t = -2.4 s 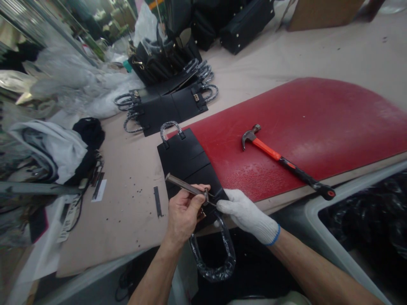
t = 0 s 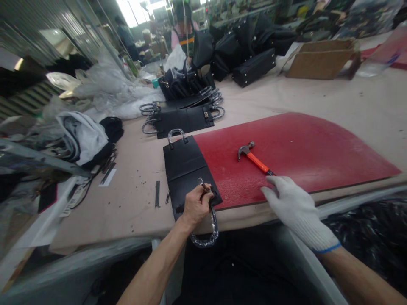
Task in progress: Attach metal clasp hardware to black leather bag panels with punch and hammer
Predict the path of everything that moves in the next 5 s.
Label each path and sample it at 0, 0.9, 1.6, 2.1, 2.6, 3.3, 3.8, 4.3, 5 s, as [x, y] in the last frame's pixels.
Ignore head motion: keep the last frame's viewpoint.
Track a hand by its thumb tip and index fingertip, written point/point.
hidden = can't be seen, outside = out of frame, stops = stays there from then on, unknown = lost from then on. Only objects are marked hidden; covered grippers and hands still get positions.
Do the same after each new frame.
claw hammer with orange and black handle: [267, 171] [270, 164] [299, 174] [269, 171] stops
black leather bag panel with wrapped handles: [189, 173] [189, 173] [189, 173] [189, 173] [189, 173] [189, 173] [197, 169] [203, 165] [202, 167]
two-pronged metal punch: [204, 186] [210, 184] [211, 185] [213, 183] [201, 178] [144, 183] stops
left hand: [209, 192]/[212, 190] [210, 193]/[216, 190] [211, 194]/[216, 192] [212, 193]/[214, 194] [207, 186]/[210, 185] [155, 192]/[154, 189] [190, 201]/[189, 194] [200, 196]/[204, 193] [190, 203]/[199, 207]
right hand: [264, 187]/[266, 180] [263, 176]/[261, 185] [265, 190]/[268, 196] [266, 173]/[270, 175] [216, 196]/[212, 183] [216, 197]/[212, 183] [220, 195]/[212, 189] [229, 188]/[220, 184] [221, 191]/[220, 195]

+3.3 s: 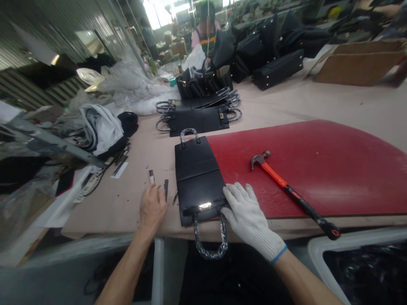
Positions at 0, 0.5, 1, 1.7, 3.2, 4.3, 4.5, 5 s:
black leather bag panel with wrapped handles: [199, 175] [208, 172] [215, 169] stops
flat dark metal chisel: [166, 189] [166, 189] [166, 189] [166, 189] [166, 187] [180, 193] [179, 196] [178, 201]
left hand: [164, 191]/[162, 188] [198, 206]/[197, 198] [209, 201]/[214, 199] [199, 208]/[208, 214] [168, 189]/[165, 192] [183, 197]/[182, 192] [184, 198]/[183, 197] [185, 200]/[186, 197]
right hand: [226, 206]/[223, 190] [232, 204]/[223, 197] [243, 198]/[233, 192] [232, 200]/[231, 204] [233, 207]/[226, 196] stops

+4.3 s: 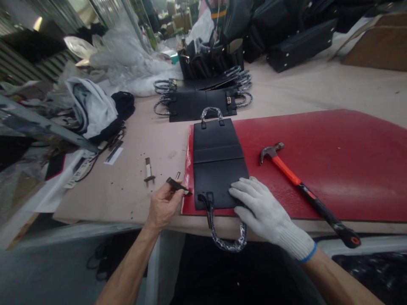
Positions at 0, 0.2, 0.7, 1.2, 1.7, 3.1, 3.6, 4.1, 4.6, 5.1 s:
flat dark metal chisel: [178, 186] [177, 189] [176, 194] [181, 182] [186, 181] [207, 187] [208, 187] [210, 188] [208, 187] [207, 185]
left hand: [182, 190]/[181, 184] [183, 191]/[182, 189] [184, 193]/[185, 190] [190, 183]/[190, 182] [192, 185]/[193, 181] [211, 191]/[214, 189] [212, 190]/[216, 190] [214, 192]/[217, 191] [212, 191]/[217, 191] [211, 189]/[217, 189]
right hand: [239, 206]/[230, 193] [239, 206]/[229, 192] [238, 204]/[229, 192] [239, 204]/[230, 191] [239, 205]/[230, 192] [239, 205]/[230, 192] [272, 194]/[266, 182] [298, 186]/[301, 183] [293, 187]/[296, 179] [248, 234]/[248, 244]

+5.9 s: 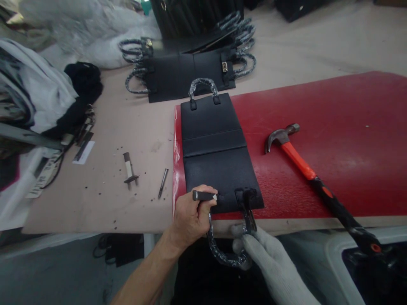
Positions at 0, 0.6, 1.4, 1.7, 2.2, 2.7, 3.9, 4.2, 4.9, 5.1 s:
black leather bag panel with wrapped handles: [215, 151] [215, 151] [215, 151] [215, 151] [215, 151] hidden [212, 164] stops
flat dark metal chisel: [204, 196] [206, 197] [210, 202] [206, 197] [204, 191] [210, 209] [194, 197] [192, 204] [185, 206] [184, 205]
left hand: [210, 197]/[216, 193] [212, 198]/[217, 194] [215, 201]/[220, 196] [212, 199]/[218, 196] [210, 195]/[216, 193] [217, 213]/[223, 211] [203, 202]/[203, 199] [202, 210]/[204, 206] [196, 210]/[198, 206] [195, 210]/[197, 205]
right hand: [240, 233]/[234, 237] [240, 238]/[237, 249] [239, 238]/[236, 245] [239, 238]/[236, 245] [242, 247]/[233, 233] unknown

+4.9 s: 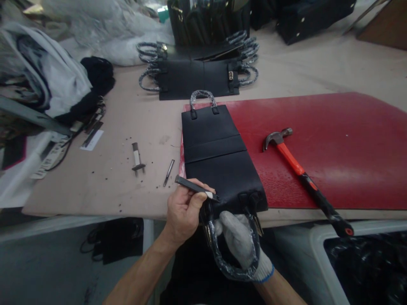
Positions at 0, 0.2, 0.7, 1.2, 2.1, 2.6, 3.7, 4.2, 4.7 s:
claw hammer with orange and black handle: [302, 174] [302, 174] [302, 174] [302, 174] [302, 174] [302, 174] [328, 183] outside [346, 253]
flat dark metal chisel: [195, 187] [193, 187] [193, 199] [194, 201] [204, 209] [203, 204] [214, 193] [215, 189] [216, 190]
left hand: [204, 191]/[205, 188] [203, 191]/[204, 188] [204, 202]/[203, 195] [205, 203]/[204, 196] [210, 205]/[216, 202] [209, 202]/[216, 202] [214, 197]/[219, 195] stops
right hand: [220, 210]/[215, 232] [218, 211]/[216, 234] [217, 210]/[215, 231] [217, 209]/[213, 232] [216, 223]/[219, 234] [230, 226]/[232, 239] [315, 171]/[306, 172] [382, 271]/[348, 259] [343, 264]/[321, 240]

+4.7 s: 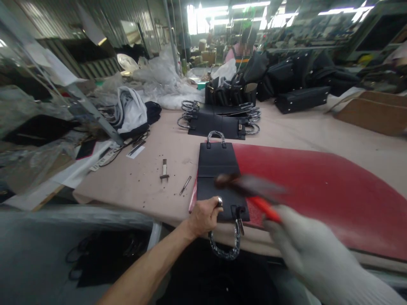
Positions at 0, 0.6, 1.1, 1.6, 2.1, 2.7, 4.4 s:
claw hammer with orange and black handle: [283, 225] [284, 206] [287, 210] [287, 210] [287, 210] [287, 210] hidden
flat dark metal chisel: [219, 202] [218, 207] [213, 208] [211, 198] [213, 198] [216, 199] [222, 202]
right hand: [276, 222]/[277, 225] [273, 207]/[274, 200] [235, 215]/[236, 202] [226, 217]/[235, 200] [226, 218]/[235, 199] [277, 211]/[284, 204] unknown

